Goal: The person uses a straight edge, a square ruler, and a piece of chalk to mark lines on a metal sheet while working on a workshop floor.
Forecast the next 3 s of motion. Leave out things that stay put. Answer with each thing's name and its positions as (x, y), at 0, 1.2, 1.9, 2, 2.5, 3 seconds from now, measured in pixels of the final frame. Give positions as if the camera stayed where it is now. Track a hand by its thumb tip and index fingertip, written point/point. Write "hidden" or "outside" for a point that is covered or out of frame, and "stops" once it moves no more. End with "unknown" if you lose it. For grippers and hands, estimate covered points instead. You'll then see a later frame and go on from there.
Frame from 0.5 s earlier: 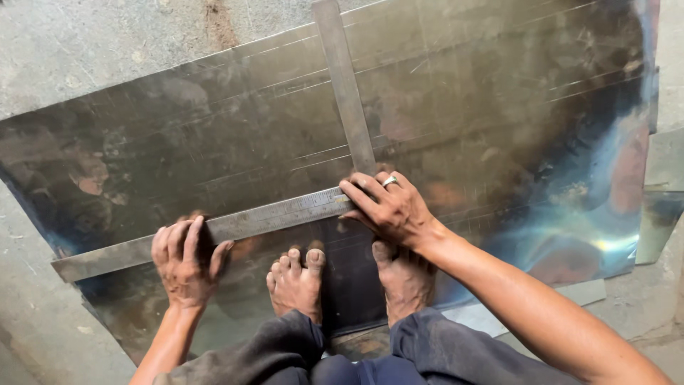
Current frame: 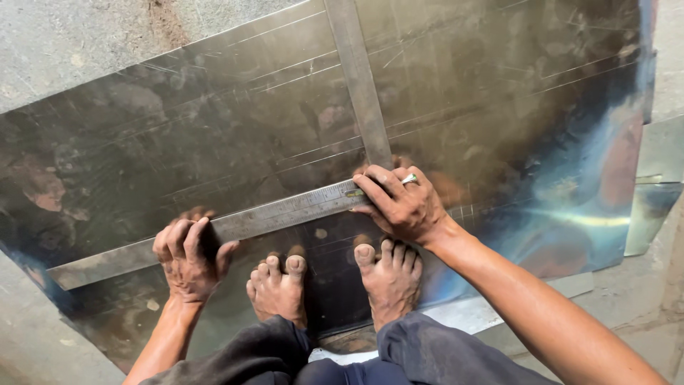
L-shaped steel square ruler: (310, 205) (316, 211) (337, 192) (339, 193) (312, 203) (313, 202)
left hand: (236, 241)/(202, 219) (355, 167)/(334, 95) (363, 123)/(366, 34) (365, 130)/(362, 38) (230, 239)/(200, 216) (234, 241)/(203, 220)
right hand: (359, 205)/(358, 174) (364, 208)/(361, 180) (423, 148)/(406, 101) (422, 177)/(405, 141) (358, 203)/(360, 172) (360, 201)/(363, 171)

